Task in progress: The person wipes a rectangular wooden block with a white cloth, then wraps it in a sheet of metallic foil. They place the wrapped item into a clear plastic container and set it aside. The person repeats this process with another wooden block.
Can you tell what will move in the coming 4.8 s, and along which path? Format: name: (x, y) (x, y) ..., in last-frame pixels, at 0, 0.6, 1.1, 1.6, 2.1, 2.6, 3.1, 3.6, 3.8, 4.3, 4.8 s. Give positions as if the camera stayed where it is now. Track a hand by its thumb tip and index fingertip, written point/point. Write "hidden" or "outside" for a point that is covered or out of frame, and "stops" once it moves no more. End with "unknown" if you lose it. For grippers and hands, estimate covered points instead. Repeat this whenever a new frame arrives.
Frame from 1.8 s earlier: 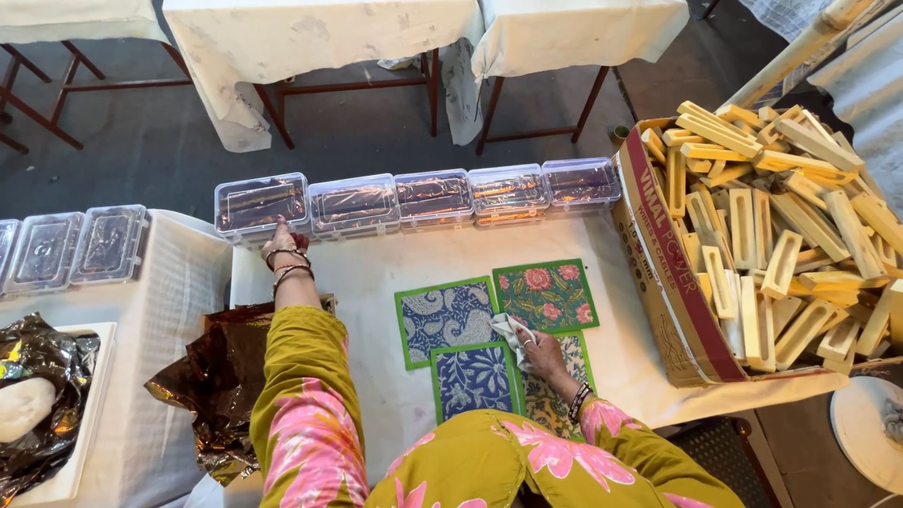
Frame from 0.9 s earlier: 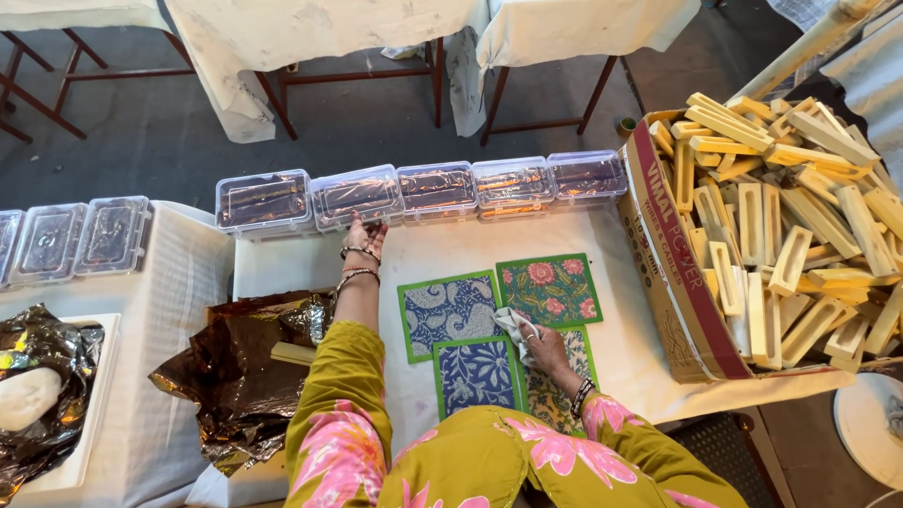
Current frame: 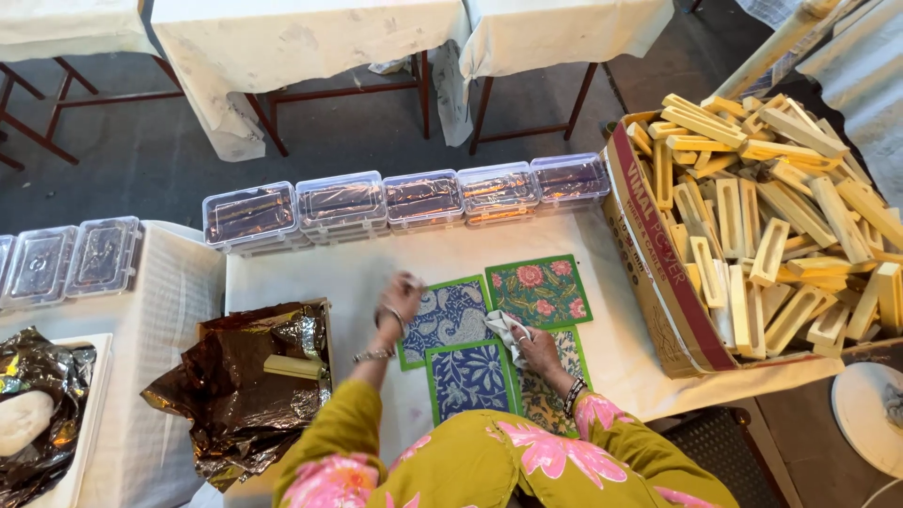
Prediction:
white cloth: (502, 332) (521, 323) (563, 330) stops
left hand: (424, 286)/(411, 278) (452, 385)/(449, 348) (453, 387)/(446, 347) (461, 386)/(448, 349) (470, 384)/(449, 351) stops
right hand: (514, 326)/(511, 337) (530, 329)/(527, 331) (606, 305)/(616, 287) (807, 253)/(848, 239) (714, 241)/(723, 226) (791, 214)/(807, 204) (793, 197)/(816, 166) (792, 170)/(793, 175) (816, 176)/(831, 176) (765, 223)/(770, 201) (787, 180)/(795, 158)

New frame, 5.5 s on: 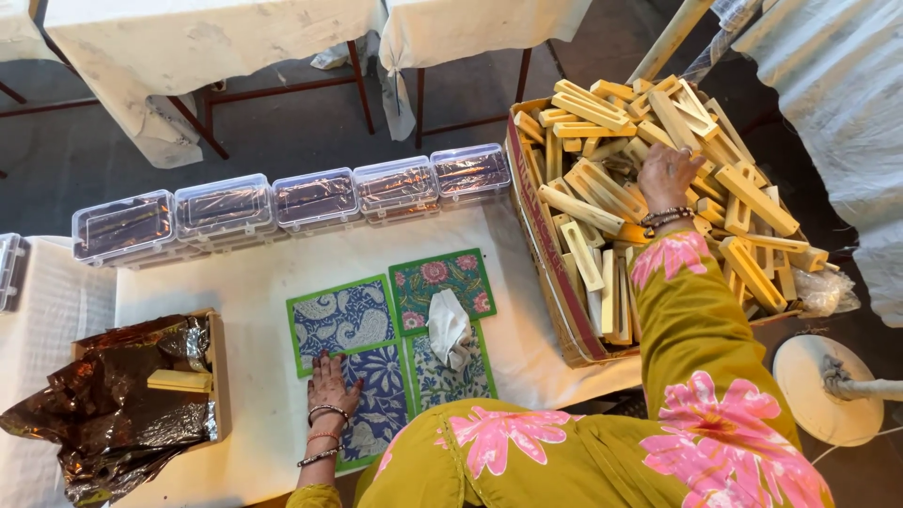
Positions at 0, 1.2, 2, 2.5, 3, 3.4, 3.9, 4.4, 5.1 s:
white cloth: (449, 327) (449, 327) (449, 327) (441, 323) (372, 321) (353, 321) (387, 309) (365, 324) (349, 312)
grooved wooden block: hidden (601, 184) (365, 367) (346, 357) (343, 334) (339, 350) (362, 347) (346, 338) (359, 335)
grooved wooden block: hidden (607, 193) (382, 368) (355, 364) (355, 364) hidden hidden hidden hidden
left hand: (360, 381)/(340, 352) (360, 381)/(336, 352) (344, 365)/(346, 350) (342, 373)/(334, 382) (334, 354)/(336, 361) (331, 356)/(339, 360) (340, 363)/(347, 377) (343, 354)/(351, 343) (347, 333)/(365, 352)
right hand: (654, 154)/(656, 159) (601, 206)/(616, 189) (387, 375)/(382, 361) (401, 361)/(397, 326) (368, 331)/(366, 317) (341, 315)/(347, 318) (371, 310)/(376, 310) (365, 284)/(361, 298) (333, 287)/(327, 264)

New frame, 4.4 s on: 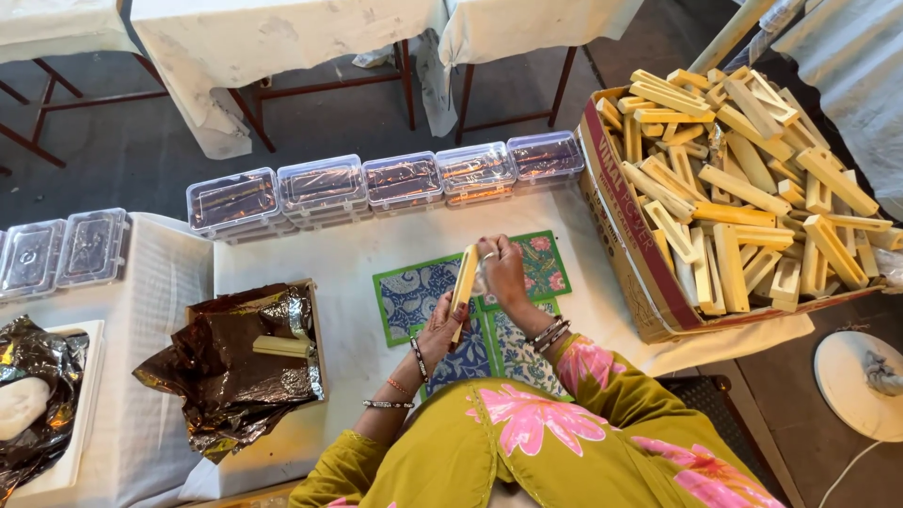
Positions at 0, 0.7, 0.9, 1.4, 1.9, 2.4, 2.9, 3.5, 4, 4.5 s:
white cloth: (481, 277) (477, 261) (445, 299) (502, 242) (467, 237) (487, 252) (447, 307) (500, 262) (444, 317) (470, 260)
left hand: (464, 302)/(464, 296) (455, 289)/(469, 307) (438, 284)/(454, 278) (466, 299)/(474, 310) (452, 283)/(464, 301) (463, 295)/(472, 312) (446, 280)/(464, 272) (480, 305)/(479, 299) (432, 283)/(444, 281) (465, 291)/(472, 290)
right hand: (486, 238)/(480, 251) (469, 235)/(460, 215) (445, 289)/(435, 261) (518, 208)/(504, 216) (475, 225)/(462, 219) (495, 229)/(483, 240) (444, 292)/(436, 270) (496, 232)/(485, 248) (466, 284)/(458, 262) (487, 232)/(483, 222)

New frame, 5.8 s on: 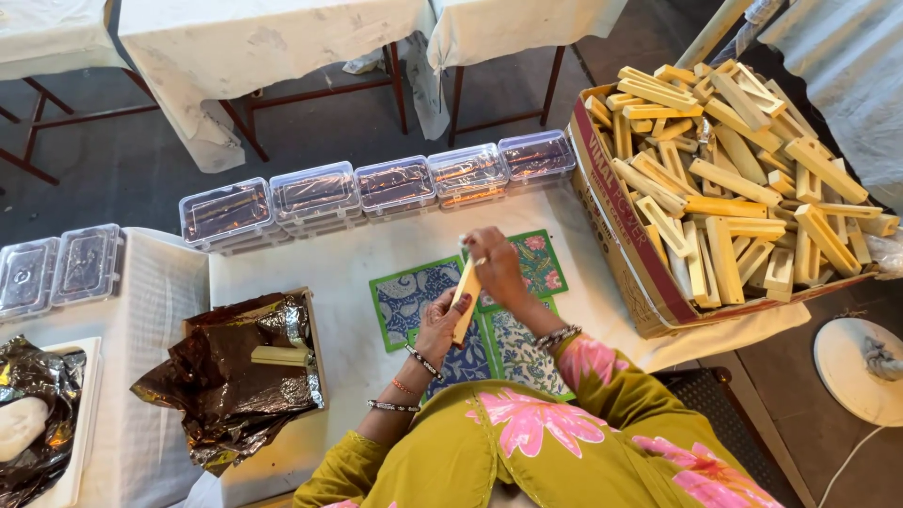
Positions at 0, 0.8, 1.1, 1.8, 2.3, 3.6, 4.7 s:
white cloth: (467, 251) (475, 244) (477, 246) (455, 265) (493, 263) (482, 256) (448, 273)
grooved wooden block: (464, 299) (471, 293) (474, 284) (458, 299) (411, 310) (402, 322) (402, 322)
grooved wooden block: hidden hidden hidden hidden (448, 324) (475, 304) (456, 275)
left hand: (459, 291)/(471, 293) (451, 293)/(468, 305) (474, 306)/(472, 308) (448, 289)/(460, 284) (405, 316)/(403, 306) (462, 305)/(474, 317) (434, 283)/(458, 295)
right hand: (475, 239)/(470, 242) (490, 225)/(481, 236) (496, 225)/(484, 237) (453, 274)/(447, 242) (497, 256)/(488, 253) (484, 239)/(487, 248) (460, 277)/(457, 255)

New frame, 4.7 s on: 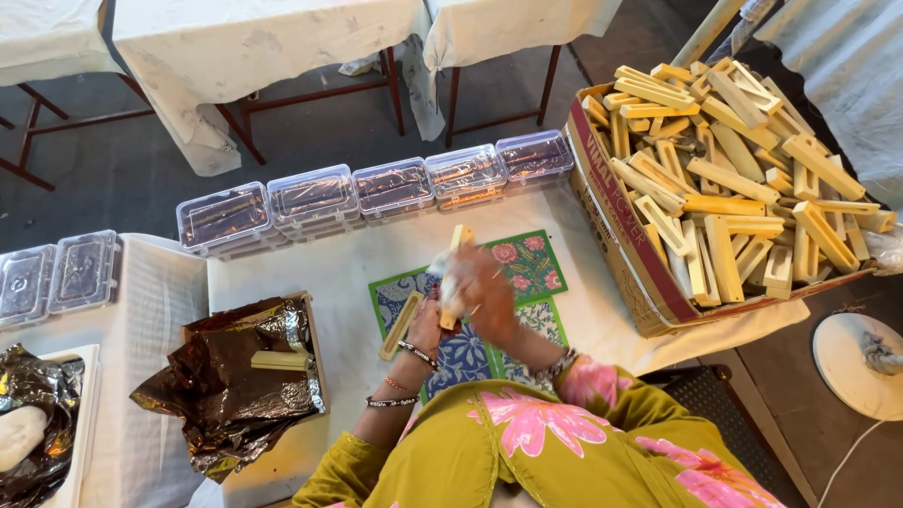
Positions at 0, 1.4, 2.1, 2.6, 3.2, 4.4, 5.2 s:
white cloth: (446, 277) (451, 260) (435, 318) (470, 257) (488, 244) (445, 289) (439, 312)
grooved wooden block: (454, 278) (460, 307) (447, 271) (464, 303) (482, 289) (463, 299) (463, 288)
left hand: (432, 286)/(456, 298) (455, 297)/(465, 279) (434, 291)/(447, 279) (452, 293)/(469, 287) (481, 307)/(476, 295) (437, 303)/(449, 289) (448, 307)/(455, 304)
right hand: (458, 280)/(454, 258) (450, 267)/(440, 253) (443, 305)/(442, 303) (482, 267)/(471, 255) (496, 231)/(497, 240) (447, 294)/(432, 278) (436, 302)/(421, 277)

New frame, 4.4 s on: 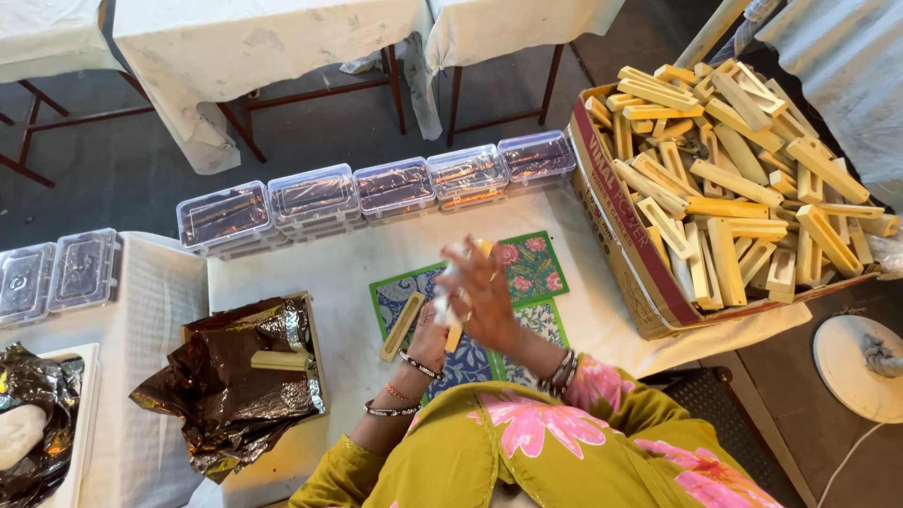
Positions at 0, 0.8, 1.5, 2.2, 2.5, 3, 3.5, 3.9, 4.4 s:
white cloth: (446, 289) (440, 312) (460, 307) (502, 286) (496, 290) (459, 290) (443, 326) (492, 249) (453, 285)
grooved wooden block: (401, 326) (401, 326) (401, 326) (401, 326) (410, 312) (461, 313) (465, 276) (480, 298) (461, 311)
grooved wooden block: (464, 299) (464, 288) (465, 318) (463, 339) stops
left hand: (438, 302)/(450, 288) (449, 307)/(456, 304) (454, 304)/(471, 310) (445, 327)/(437, 320) (408, 332)/(396, 320) (446, 291)/(467, 315) (422, 285)/(453, 280) (466, 297)/(475, 307) (448, 295)/(464, 303)
right hand: (448, 294)/(434, 278) (438, 303)/(423, 277) (461, 290)/(458, 283) (514, 271)/(518, 281) (508, 273)/(510, 281) (458, 273)/(453, 267) (456, 294)/(444, 290) (503, 230)/(492, 244) (452, 276)/(452, 271)

